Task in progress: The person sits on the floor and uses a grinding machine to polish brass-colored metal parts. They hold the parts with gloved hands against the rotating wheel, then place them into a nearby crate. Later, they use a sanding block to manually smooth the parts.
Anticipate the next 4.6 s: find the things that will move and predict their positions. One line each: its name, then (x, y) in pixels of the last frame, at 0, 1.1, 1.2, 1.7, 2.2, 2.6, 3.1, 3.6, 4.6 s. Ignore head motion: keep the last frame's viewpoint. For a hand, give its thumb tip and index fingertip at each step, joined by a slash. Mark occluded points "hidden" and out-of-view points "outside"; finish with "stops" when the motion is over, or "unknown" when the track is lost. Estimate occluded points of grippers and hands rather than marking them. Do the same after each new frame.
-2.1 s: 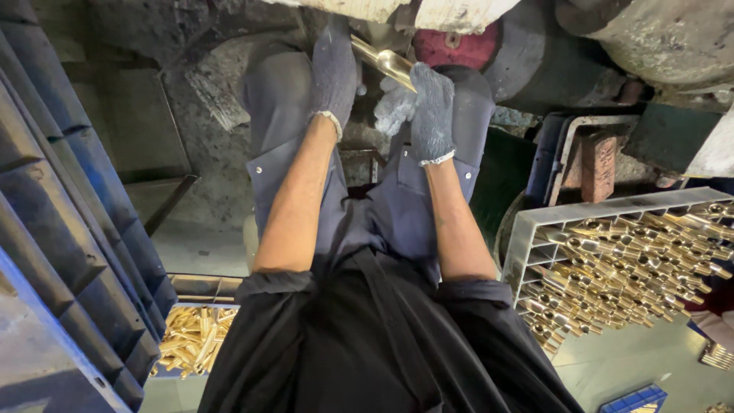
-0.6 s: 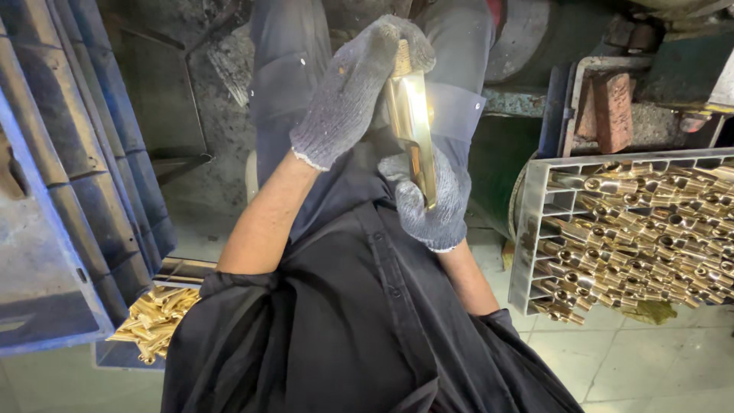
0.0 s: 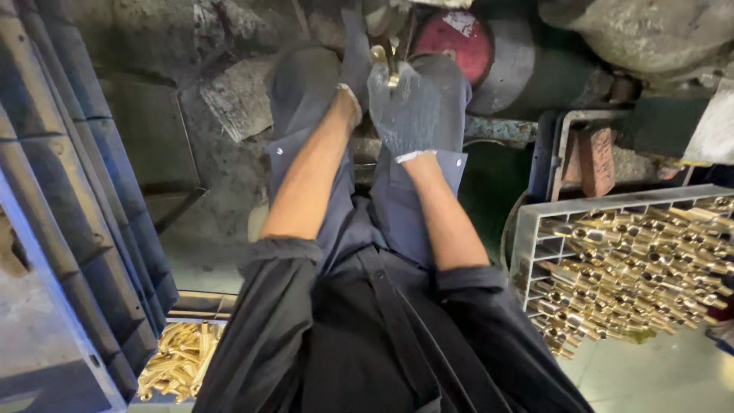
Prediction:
shiny brass faucet body: (389, 63) (381, 44) (395, 104) (414, 226) (417, 209) (424, 159) (393, 42) (385, 46) (388, 48)
left hand: (354, 17)/(389, 24) (343, 0)/(368, 39) (351, 41)/(380, 62) (387, 190)/(413, 171) (378, 182)/(391, 169) (369, 142)/(375, 147) (331, 35)/(331, 19) (333, 31)/(346, 37) (337, 26)/(352, 58)
right hand: (377, 66)/(387, 75) (389, 70)/(380, 84) (401, 139)/(396, 129) (413, 258)/(415, 233) (426, 234)/(452, 205) (431, 167)/(464, 148) (419, 51)/(424, 36) (412, 51)/(409, 41) (414, 43)/(414, 47)

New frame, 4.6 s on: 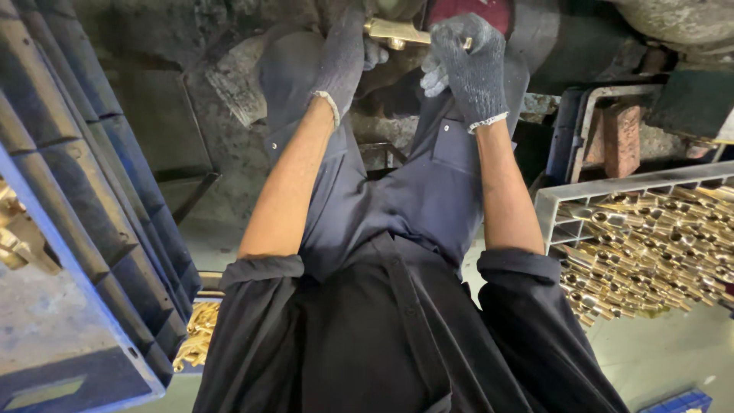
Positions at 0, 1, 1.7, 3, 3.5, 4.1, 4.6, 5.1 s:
shiny brass faucet body: (411, 34) (421, 20) (449, 250) (431, 42) (419, 26) stops
left hand: (355, 9)/(370, 44) outside/(380, 16) (463, 248)/(468, 206) (372, 8)/(393, 31) (358, 8)/(378, 27) (365, 1)/(384, 30) (366, 7)/(382, 32) (368, 11)/(384, 15)
right hand: (440, 30)/(440, 34) (457, 13)/(453, 26) (412, 274)/(446, 277) (448, 63)/(473, 40) (439, 35)/(460, 10) (445, 23)/(455, 24) (447, 17)/(454, 32) (455, 6)/(462, 30)

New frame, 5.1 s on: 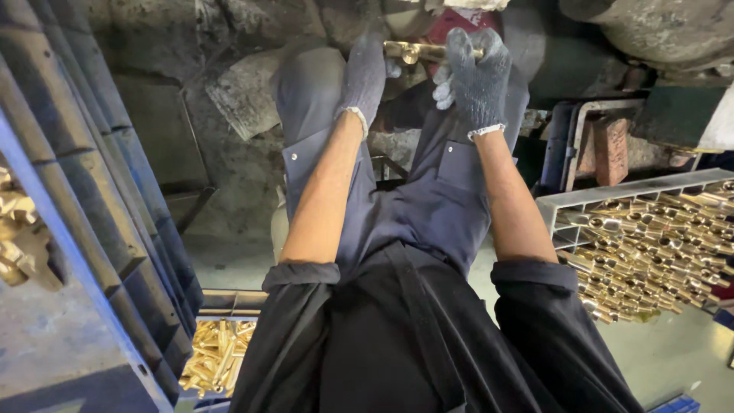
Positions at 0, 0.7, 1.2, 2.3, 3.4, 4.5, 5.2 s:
shiny brass faucet body: (424, 52) (427, 194) (441, 224) (436, 213) (403, 69) (421, 136) (447, 227)
left hand: (374, 35)/(389, 38) (418, 155)/(423, 122) (444, 169)/(447, 127) (442, 162)/(439, 138) (384, 18)/(402, 30) (374, 79)/(395, 81) (441, 197)/(459, 169)
right hand: (457, 30)/(463, 51) (417, 240)/(431, 223) (419, 262)/(445, 267) (419, 245)/(448, 234) (395, 69)/(406, 70) (427, 168)/(440, 143) (425, 249)/(454, 232)

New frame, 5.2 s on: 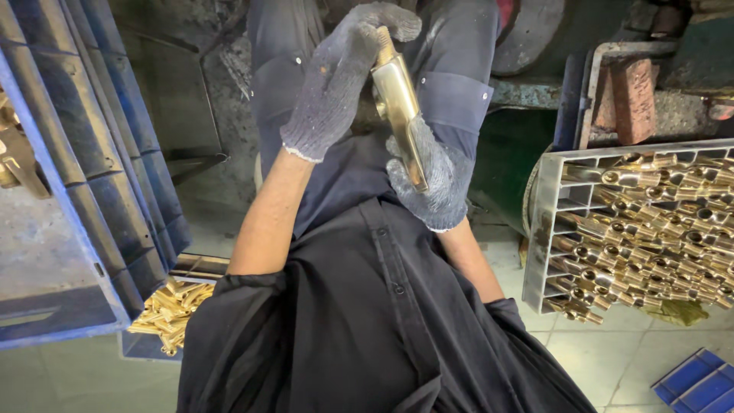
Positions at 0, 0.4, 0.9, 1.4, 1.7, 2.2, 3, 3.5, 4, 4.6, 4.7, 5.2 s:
shiny brass faucet body: (400, 108) (394, 70) (378, 2) (379, 2) (380, 5) outside (401, 112) (433, 116) (386, 37) (378, 18) (376, 23) (384, 29)
left hand: (370, 31)/(404, 29) outside/(376, 21) outside outside outside/(382, 1) outside (349, 53)/(367, 49) (364, 137)/(371, 130) outside (359, 0)/(372, 11) (364, 9)/(377, 16) (368, 8)/(380, 2)
right hand: (392, 160)/(412, 121) (387, 111)/(401, 78) outside/(377, 4) outside/(377, 4) outside outside/(382, 13) (408, 146)/(425, 117) (432, 141)/(414, 79) (389, 18)/(369, 27) (362, 9)/(370, 19) (389, 7)/(377, 13) outside/(369, 2)

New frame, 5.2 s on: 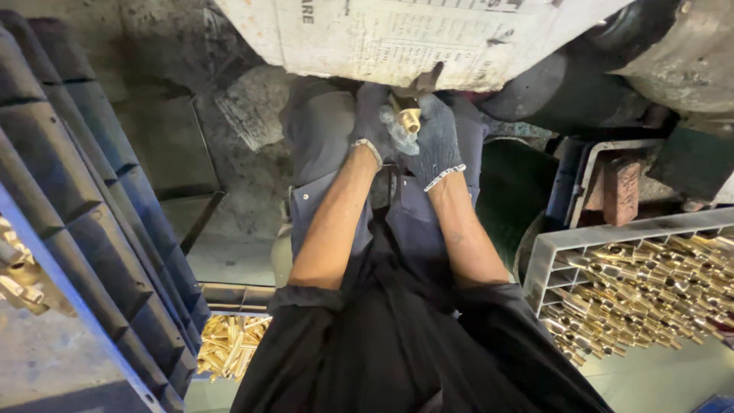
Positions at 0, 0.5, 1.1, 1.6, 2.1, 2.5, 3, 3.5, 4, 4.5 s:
shiny brass faucet body: (405, 109) (408, 101) (424, 272) (425, 262) (425, 208) (403, 98) (397, 105) (398, 109) (400, 89) (417, 251)
left hand: (386, 76)/(398, 70) (391, 72)/(402, 77) (425, 254)/(447, 223) (433, 260)/(452, 230) (412, 152)/(432, 144) (380, 76)/(388, 76) (375, 64)/(397, 71) (377, 74)/(392, 76) (380, 66)/(388, 69) (397, 214)/(418, 202)
right hand: (416, 95)/(395, 98) (400, 122)/(394, 126) (420, 276)/(406, 254) (417, 258)/(412, 225) (438, 222)/(411, 189) (414, 102)/(412, 110) (414, 95)/(399, 105) (420, 96)/(392, 100) (397, 95)/(403, 100) (423, 264)/(396, 224)

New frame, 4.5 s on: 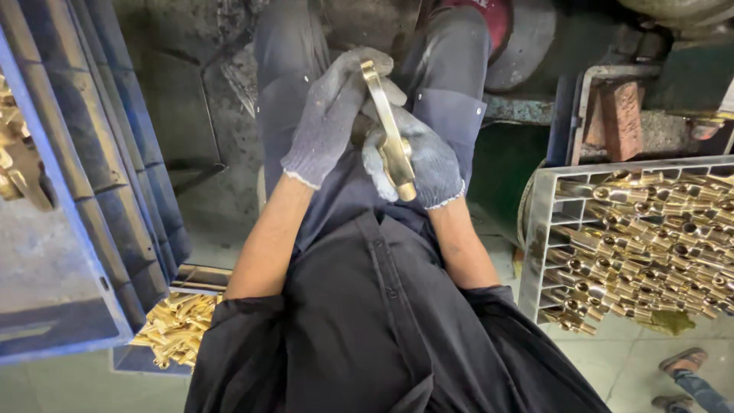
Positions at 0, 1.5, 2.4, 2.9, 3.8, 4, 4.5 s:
shiny brass faucet body: (389, 130) (393, 141) (385, 135) (411, 132) (390, 135) (395, 122) (392, 112)
left hand: (362, 70)/(385, 64) (391, 101)/(410, 85) (374, 81)/(394, 54) (401, 83)/(388, 64) (384, 84)/(399, 61) (374, 76)/(388, 71) (369, 71)/(388, 64)
right hand: (397, 146)/(370, 114) (393, 172)/(377, 148) (401, 201)/(377, 135) (434, 158)/(383, 136) (386, 208)/(372, 134) (386, 190)/(387, 118) (379, 184)/(378, 107)

